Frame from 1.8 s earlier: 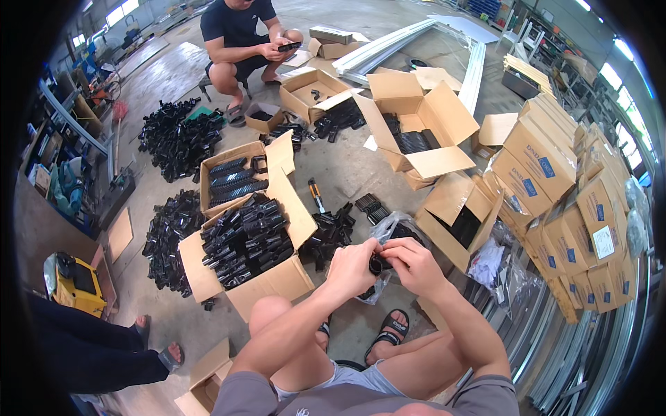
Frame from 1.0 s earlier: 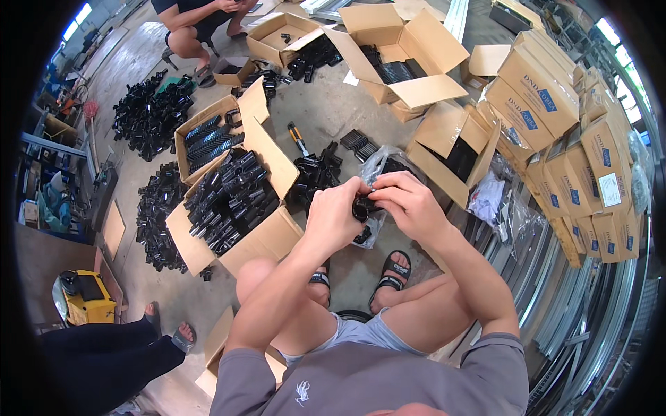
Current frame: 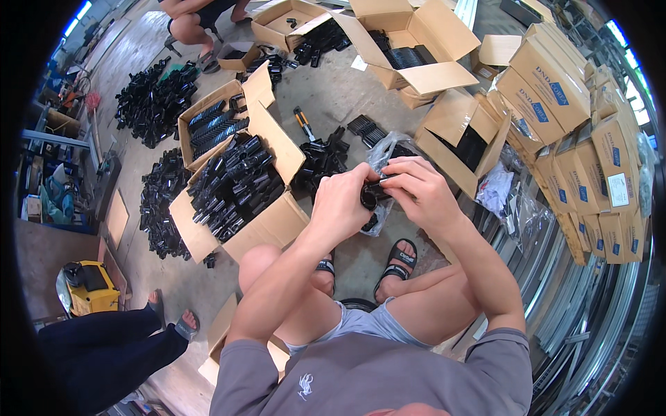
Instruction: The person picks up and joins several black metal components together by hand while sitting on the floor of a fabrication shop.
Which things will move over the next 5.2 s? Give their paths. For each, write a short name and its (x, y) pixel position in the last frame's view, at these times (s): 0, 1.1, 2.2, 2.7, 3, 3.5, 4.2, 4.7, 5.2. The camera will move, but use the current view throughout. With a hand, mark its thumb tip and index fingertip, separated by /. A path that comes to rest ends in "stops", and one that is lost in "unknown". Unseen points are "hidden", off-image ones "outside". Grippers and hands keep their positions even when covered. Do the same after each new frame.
black metal pipe joint assembly: (370, 193) (370, 195) (379, 195) (381, 194) (382, 196) (377, 195) (368, 183) (329, 142) (332, 144)
left hand: (372, 204)/(370, 181) (374, 204)/(371, 179) (375, 203)/(371, 181) (375, 202)/(372, 181) (375, 203)/(374, 182) (373, 204)/(370, 182) (379, 173)/(377, 168) (326, 131)/(318, 116) (443, 299)/(479, 272)
right hand: (392, 190)/(392, 186) (387, 195)/(385, 184) (386, 198)/(387, 183) (387, 200)/(385, 186) (389, 198)/(388, 186) (386, 199)/(384, 181) (401, 173)/(398, 151) (398, 169)/(395, 159) (408, 163)/(402, 159)

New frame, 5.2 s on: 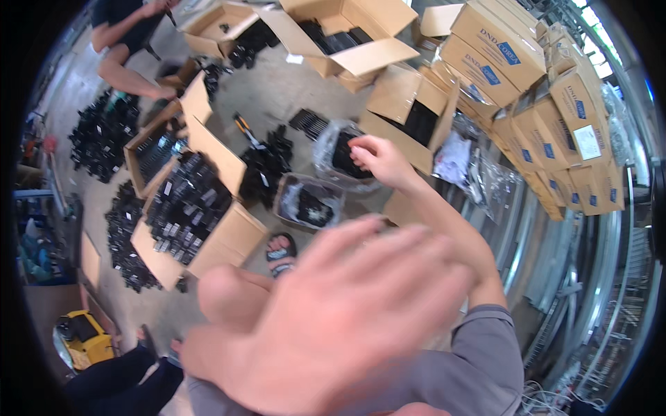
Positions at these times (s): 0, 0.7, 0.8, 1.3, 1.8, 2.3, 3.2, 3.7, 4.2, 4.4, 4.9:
pair of black metal angle clamps: hidden hidden hidden hidden hidden hidden (365, 172) (344, 166) (342, 154) (335, 164) (345, 167)
small cardboard box of black parts: (412, 114) (412, 114) (416, 112) (415, 99) (412, 116) stops
left hand: (396, 300)/(435, 265) (360, 262)/(370, 243) (341, 258)/(350, 237) (348, 262)/(362, 230) (348, 253)/(352, 226) (357, 257)/(362, 218) (349, 166)/(366, 165) (328, 172)/(332, 163) (301, 150)/(314, 151) (318, 159)/(334, 151) (345, 187)/(347, 164)
right hand: (356, 150)/(350, 147) (426, 135)/(425, 136) (422, 139)/(418, 139) (384, 105)/(382, 91) (404, 101)/(410, 112) (422, 107)/(428, 108) (383, 163)/(380, 150) (368, 176)/(370, 160) (380, 159)/(380, 147) (359, 159)/(362, 147) (379, 168)/(379, 152)

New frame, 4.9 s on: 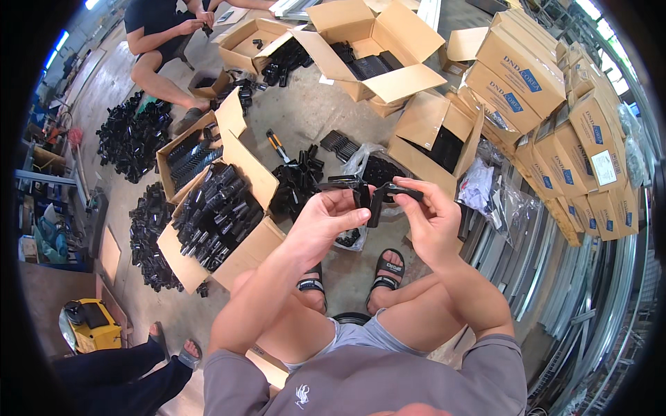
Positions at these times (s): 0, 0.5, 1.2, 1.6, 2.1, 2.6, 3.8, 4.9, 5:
pair of black metal angle clamps: (369, 193) (367, 198) (294, 156) (297, 177) (297, 178) (330, 195) (331, 191) (328, 183) (329, 182)
left hand: (369, 213)/(372, 191) (370, 226)/(370, 202) (300, 175)/(292, 160) (302, 200)/(286, 177) (304, 200)/(285, 179) (330, 221)/(316, 191) (324, 215)/(309, 188) (331, 207)/(321, 185) (330, 206)/(321, 186)
right hand: (401, 196)/(401, 180) (395, 201)/(394, 188) (407, 165)/(406, 165) (380, 177)/(380, 174) (378, 169)/(380, 167) (341, 194)/(334, 186) (354, 192)/(351, 175) (358, 191)/(347, 173) (357, 192)/(346, 174)

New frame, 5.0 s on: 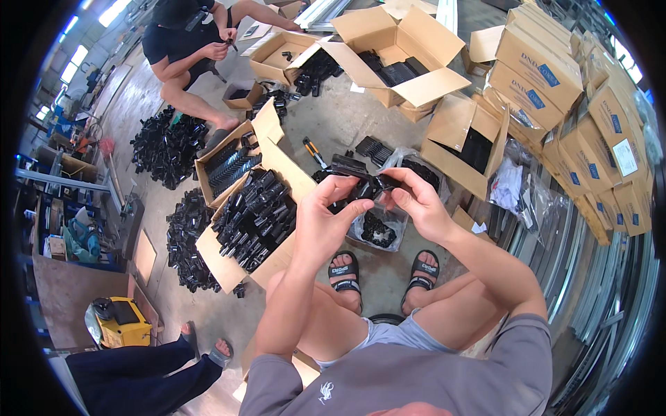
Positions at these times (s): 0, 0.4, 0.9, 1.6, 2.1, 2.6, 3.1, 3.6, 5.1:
pair of black metal angle clamps: (367, 182) (370, 183) (365, 162) (326, 147) (333, 144) (314, 146) (321, 148) (334, 151) (344, 155)
left hand: (370, 203)/(360, 185) (372, 205)/(363, 187) (358, 184)/(354, 168) (323, 165)/(321, 151) (332, 162)/(329, 148) (312, 164)/(311, 151) (317, 167)/(312, 152) (333, 171)/(326, 155) (344, 175)/(334, 160)
right hand: (394, 190)/(382, 174) (395, 187)/(384, 173) (415, 156)/(395, 156) (382, 239)/(380, 236) (380, 240)/(380, 237) (373, 182)/(371, 182) (374, 181)/(371, 174) (354, 157)/(350, 149) (358, 164)/(358, 152)

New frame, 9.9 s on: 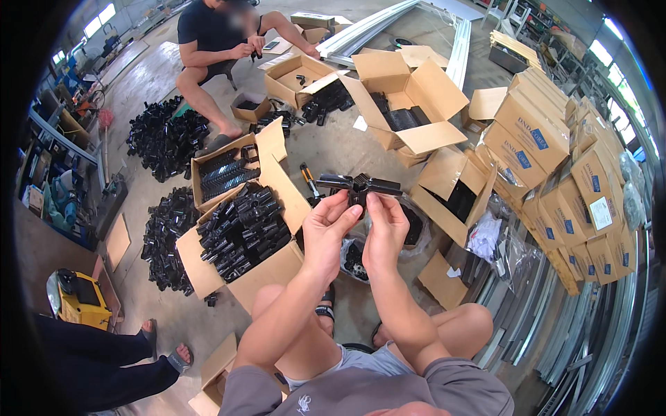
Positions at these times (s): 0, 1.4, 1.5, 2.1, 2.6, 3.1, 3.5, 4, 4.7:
pair of black metal angle clamps: (359, 188) (272, 171) (275, 174) (304, 184) (324, 193) (355, 234) (363, 232) (372, 236) (383, 237)
long black metal clamp plate: hidden hidden hidden (372, 191) (374, 167) (367, 226) (366, 227) (374, 231) (383, 231)
left hand: (358, 209)/(350, 191) (269, 187)/(268, 173) (271, 187)/(271, 172) (307, 200)/(303, 175) (336, 197)/(335, 184) (368, 227)/(375, 218) (370, 233)/(371, 217) (381, 254)/(379, 225) (386, 256)/(382, 228)
right hand: (371, 199)/(373, 190) (377, 195)/(377, 194) (372, 198)/(373, 198) (372, 197)/(374, 197) (389, 174)/(387, 169) (403, 244)/(398, 238) (389, 245)/(384, 228) (400, 247)/(402, 226) (408, 244)/(408, 224)

